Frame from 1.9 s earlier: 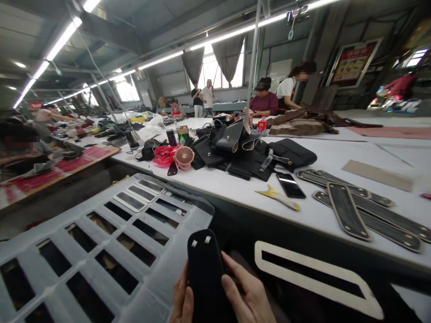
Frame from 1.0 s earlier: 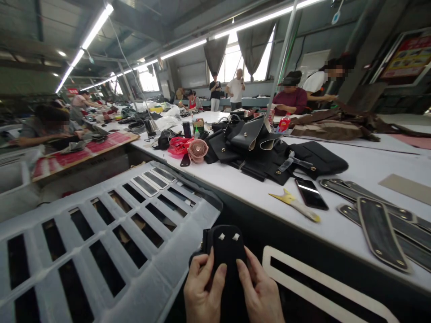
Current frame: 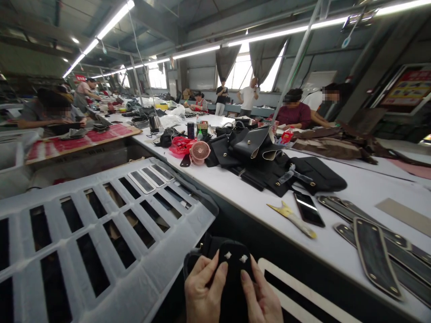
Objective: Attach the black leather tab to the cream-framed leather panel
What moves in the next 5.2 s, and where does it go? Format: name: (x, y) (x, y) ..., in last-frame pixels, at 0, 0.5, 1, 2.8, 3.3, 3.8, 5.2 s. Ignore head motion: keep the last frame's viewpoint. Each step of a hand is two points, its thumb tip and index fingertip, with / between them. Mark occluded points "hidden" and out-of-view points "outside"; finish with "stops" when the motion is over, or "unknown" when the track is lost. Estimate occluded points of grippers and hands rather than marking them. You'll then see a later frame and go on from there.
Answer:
black leather tab with metal prongs: (232, 281) (232, 284) (240, 290) hidden hidden (196, 306) (215, 285)
left hand: (224, 265)/(225, 252) (225, 256)/(224, 258) (232, 258)/(230, 263) unknown
right hand: (246, 272)/(244, 253) (247, 279)/(247, 252) (255, 277)/(249, 254) unknown

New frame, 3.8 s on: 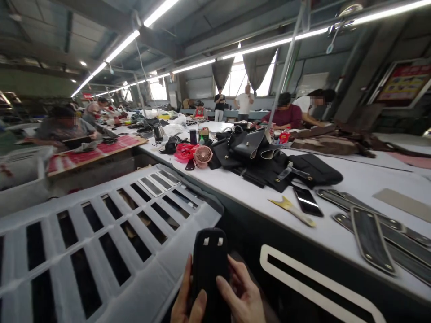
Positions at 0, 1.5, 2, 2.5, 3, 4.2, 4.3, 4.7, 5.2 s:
black leather tab with metal prongs: (210, 273) (225, 255) (233, 255) (234, 256) (230, 258) (230, 263) (230, 266) (229, 266) (230, 255)
left hand: (200, 278)/(195, 257) (215, 247)/(216, 236) (223, 248)/(218, 229) (236, 255)/(233, 231) (223, 238)/(233, 233) (230, 239)/(236, 237) (228, 241)/(235, 240) (228, 242)/(235, 239) (226, 235)/(234, 229)
right hand: (223, 268)/(223, 249) (235, 241)/(233, 236) (243, 243)/(240, 228) (245, 239)/(242, 236) (239, 252)/(238, 257) (241, 250)/(240, 257) (239, 252)/(239, 258) (239, 249)/(238, 254) (238, 238)/(238, 245)

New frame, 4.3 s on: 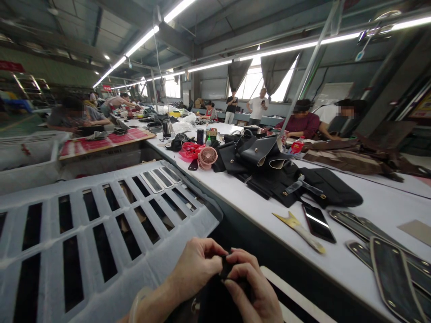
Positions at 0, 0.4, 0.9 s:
black leather tab with metal prongs: (219, 293) (218, 293) (221, 280)
left hand: (221, 261)/(229, 260) (220, 263)/(229, 259) (219, 255)/(229, 248)
right hand: (232, 278)/(230, 284) (232, 274)/(231, 280) (232, 260)/(231, 268)

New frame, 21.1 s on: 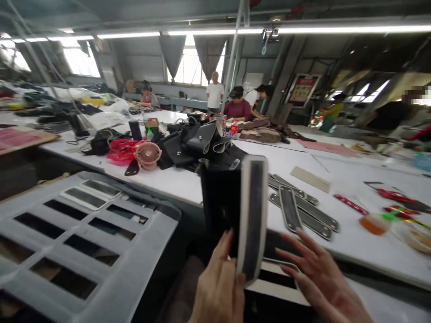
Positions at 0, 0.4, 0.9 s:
black leather tab with metal prongs: (221, 205) (288, 239) (256, 240)
cream-edged dark leather panel: (253, 218) (329, 236) (289, 240)
left hand: (236, 277)/(244, 268) outside/(315, 319) (205, 260)/(206, 257)
right hand: (299, 278)/(299, 238) (316, 267)/(318, 237) (285, 264)/(291, 223)

